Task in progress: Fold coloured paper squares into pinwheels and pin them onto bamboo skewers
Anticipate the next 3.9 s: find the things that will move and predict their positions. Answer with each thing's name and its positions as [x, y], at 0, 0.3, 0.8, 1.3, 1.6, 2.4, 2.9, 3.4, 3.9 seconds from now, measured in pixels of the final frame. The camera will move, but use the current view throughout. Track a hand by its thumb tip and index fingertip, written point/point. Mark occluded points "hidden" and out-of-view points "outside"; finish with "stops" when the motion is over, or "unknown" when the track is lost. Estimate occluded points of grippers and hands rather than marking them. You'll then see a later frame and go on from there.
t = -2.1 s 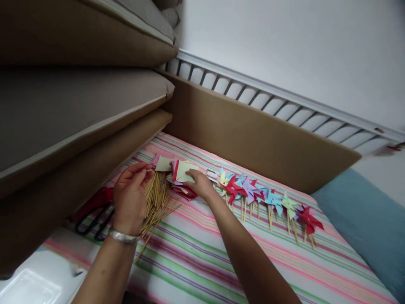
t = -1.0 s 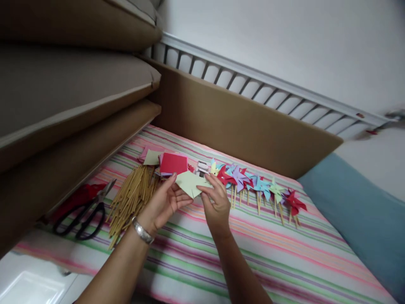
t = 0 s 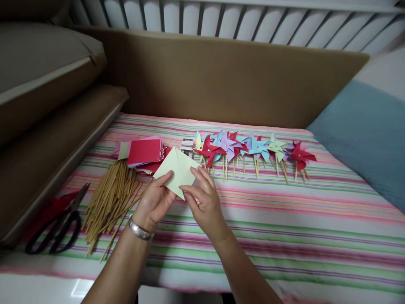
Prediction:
pale green paper square (pinwheel): [177, 171] [177, 172] [185, 177] [189, 181] [188, 183] [195, 190] [183, 185] [165, 181] [170, 181]
left hand: [174, 172]/[178, 162] [175, 174]/[178, 165] [187, 180]/[187, 174] [193, 185]/[193, 180] [190, 183]/[189, 179] [195, 188]/[197, 182] [183, 184]/[183, 180] [164, 179]/[165, 175] [170, 181]/[170, 177]
right hand: [189, 191]/[180, 188] [184, 193]/[178, 194] [190, 186]/[191, 189] [193, 185]/[193, 187] [193, 186]/[193, 184] [198, 186]/[201, 172] [196, 183]/[199, 171] [186, 197]/[174, 192] [182, 199]/[177, 196]

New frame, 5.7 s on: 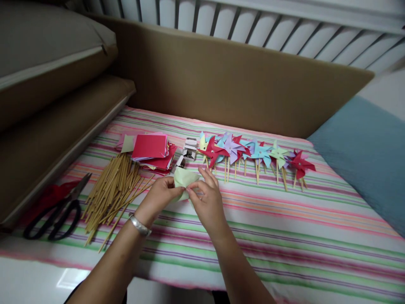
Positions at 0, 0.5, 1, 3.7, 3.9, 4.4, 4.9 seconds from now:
pale green paper square (pinwheel): [185, 180] [185, 180] [189, 190] [220, 229] [258, 297] hidden hidden
left hand: [187, 189]/[187, 189] [188, 190]/[189, 188] [184, 197]/[187, 198] [219, 228]/[213, 222] [256, 299]/[243, 274] unknown
right hand: [189, 188]/[188, 189] [190, 188]/[188, 189] [191, 194]/[194, 172] unknown

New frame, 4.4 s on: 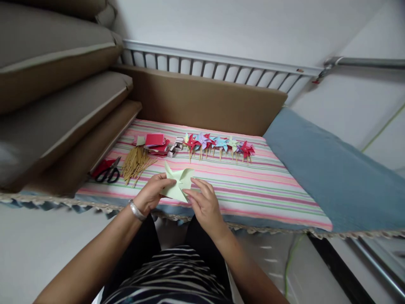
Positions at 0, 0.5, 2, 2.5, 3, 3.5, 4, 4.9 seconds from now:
pale green paper square (pinwheel): [178, 183] [151, 185] [176, 194] [183, 194] [176, 187] [169, 182] [170, 182] [173, 186]
left hand: [179, 182]/[179, 179] [151, 186]/[152, 184] [176, 195]/[176, 191] [180, 192]/[181, 184] [179, 188]/[179, 184] [169, 181]/[166, 182] [171, 182]/[170, 182] [176, 189]/[176, 186]
right hand: [192, 195]/[183, 190] [155, 195]/[153, 196] [180, 188]/[179, 169] [185, 193]/[182, 175] [177, 187]/[181, 171] [187, 199]/[179, 187] [185, 195]/[179, 191] [180, 190]/[179, 190]

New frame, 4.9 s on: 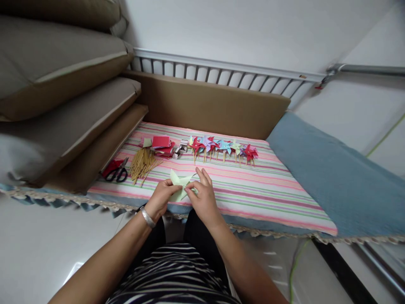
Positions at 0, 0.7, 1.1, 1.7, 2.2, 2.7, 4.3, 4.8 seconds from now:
pale green paper square (pinwheel): [181, 185] [179, 185] [167, 184] [156, 185] [146, 187] [149, 185] [163, 181] [167, 182]
small white pin box: [178, 150] [178, 150] [178, 150] [178, 150] [178, 150] [177, 153] [176, 166] [177, 166]
left hand: [184, 188]/[183, 185] [182, 188]/[182, 183] [167, 186]/[168, 183] [158, 184]/[159, 183] [147, 185]/[148, 187] [150, 183]/[150, 185] [165, 181]/[165, 183] [168, 181]/[168, 183]
right hand: [187, 189]/[186, 189] [184, 187]/[183, 189] [174, 186]/[179, 177] [156, 183]/[157, 183] [176, 157]/[178, 156] [176, 160]/[178, 159] [176, 168]/[178, 165] [178, 168]/[180, 165]

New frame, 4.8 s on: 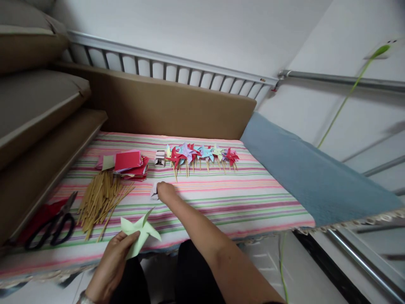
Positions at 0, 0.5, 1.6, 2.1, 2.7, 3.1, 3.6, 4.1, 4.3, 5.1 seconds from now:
pale green paper square (pinwheel): [140, 231] [139, 231] [152, 228] [154, 226] [164, 220] [180, 229] [198, 235] [197, 236] [197, 235] [200, 240]
small metal pin: hidden hidden [187, 202] [187, 204] [188, 206] [190, 238] [201, 241] [201, 240] [201, 240] hidden
left hand: [142, 231]/[143, 231] [143, 230]/[143, 231] [153, 230]/[153, 228] [157, 228]/[157, 227] [166, 222]/[165, 218] [186, 228]/[183, 221] [204, 240]/[201, 228] [204, 240]/[200, 228] [204, 241]/[200, 227] [207, 242]/[202, 229]

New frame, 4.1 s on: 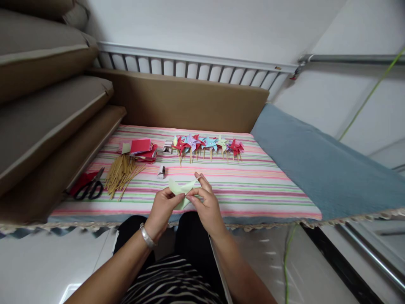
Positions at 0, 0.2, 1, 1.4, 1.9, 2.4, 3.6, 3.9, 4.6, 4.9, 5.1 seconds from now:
pale green paper square (pinwheel): [183, 192] [183, 192] [186, 196] [186, 195] [184, 195] [182, 195] [146, 202] [145, 203] [155, 200] [159, 202] [158, 206]
bamboo skewer: [125, 187] [125, 187] [125, 187] [125, 187] [125, 187] [125, 187] [125, 187] [125, 186] [174, 193] [171, 192] [166, 198]
left hand: [186, 194]/[187, 188] [187, 194]/[187, 187] [190, 195]/[189, 190] [190, 198]/[190, 192] [188, 197]/[188, 193] [186, 196]/[186, 190] [147, 199]/[147, 203] [146, 201]/[147, 204] [153, 199]/[154, 199] [154, 200]/[156, 200] [152, 202]/[154, 202]
right hand: [190, 195]/[187, 197] [189, 195]/[188, 196] [190, 195]/[191, 196] [190, 195]/[191, 196] [188, 195]/[189, 196] [186, 194]/[186, 194] [143, 172]/[137, 172] [136, 174]/[134, 176] [181, 190]/[178, 187] [180, 201]/[177, 199] [179, 203]/[174, 202]

